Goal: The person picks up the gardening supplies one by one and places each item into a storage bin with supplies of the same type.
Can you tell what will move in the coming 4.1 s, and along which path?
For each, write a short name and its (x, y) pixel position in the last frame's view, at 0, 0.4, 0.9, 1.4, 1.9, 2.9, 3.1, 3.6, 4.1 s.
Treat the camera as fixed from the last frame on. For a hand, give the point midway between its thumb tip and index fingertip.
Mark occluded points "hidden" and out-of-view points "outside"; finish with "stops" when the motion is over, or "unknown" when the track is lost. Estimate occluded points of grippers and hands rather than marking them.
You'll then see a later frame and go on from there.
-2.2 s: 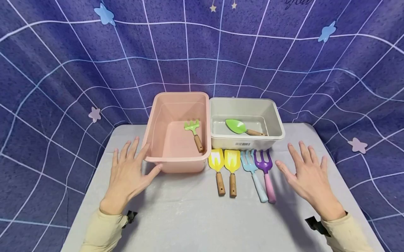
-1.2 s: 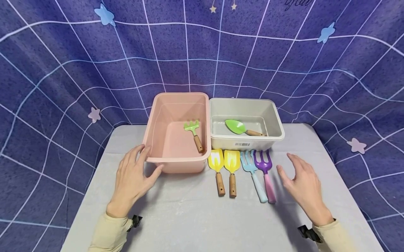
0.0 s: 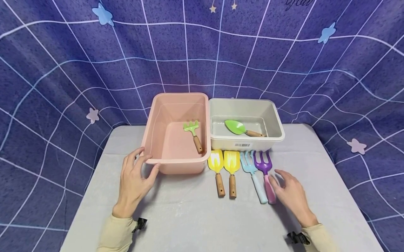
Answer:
purple garden fork with pink handle: (266, 175) (266, 175) (266, 175) (266, 175) (266, 175) (270, 174) (271, 174) (275, 175) (278, 174)
right hand: (268, 173) (265, 175) (264, 177) (263, 180) (262, 181) (270, 181) (268, 181) (275, 180) (278, 178)

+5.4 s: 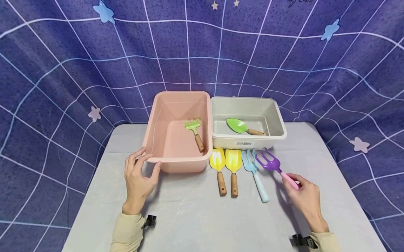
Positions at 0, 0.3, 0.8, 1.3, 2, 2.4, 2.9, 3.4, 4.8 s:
purple garden fork with pink handle: (280, 172) (280, 172) (278, 170) (276, 170) (274, 170) (273, 169) (271, 168) (270, 166) (264, 162)
right hand: (281, 177) (280, 177) (279, 175) (277, 175) (274, 174) (274, 174) (273, 174) (271, 172) (266, 168)

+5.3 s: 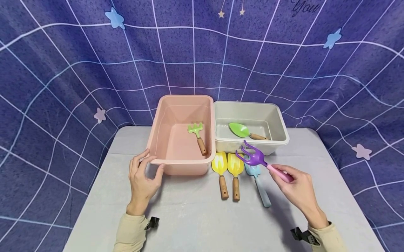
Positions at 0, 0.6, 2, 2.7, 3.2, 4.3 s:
purple garden fork with pink handle: (265, 165) (261, 161) (259, 157) (256, 156) (251, 156) (244, 153)
right hand: (267, 170) (262, 166) (258, 162) (256, 161) (252, 160) (244, 157)

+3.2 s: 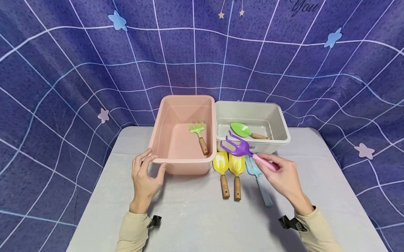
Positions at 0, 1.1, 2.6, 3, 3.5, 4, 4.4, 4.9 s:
purple garden fork with pink handle: (252, 155) (244, 152) (234, 149) (231, 147) (231, 143) (228, 141) (226, 141) (224, 140)
right hand: (253, 159) (245, 156) (234, 153) (232, 151) (232, 147) (229, 145) (228, 144) (226, 143)

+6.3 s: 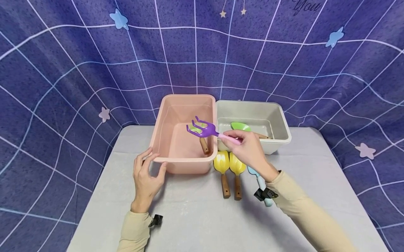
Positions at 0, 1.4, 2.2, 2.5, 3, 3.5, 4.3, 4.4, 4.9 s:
purple garden fork with pink handle: (217, 134) (206, 130) (203, 129) (202, 128) (200, 124) (196, 122) stops
right hand: (218, 138) (206, 133) (203, 131) (202, 129) (199, 125) (194, 124) (190, 124) stops

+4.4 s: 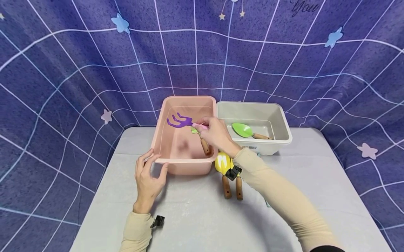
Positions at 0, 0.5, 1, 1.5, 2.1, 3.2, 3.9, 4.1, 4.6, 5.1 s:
purple garden fork with pink handle: (193, 125) (193, 123) (188, 125) (190, 145) (188, 150) stops
right hand: (190, 125) (191, 123) (189, 124) (187, 128) (189, 125) (198, 124) (202, 127) (203, 128) (204, 129) (206, 131)

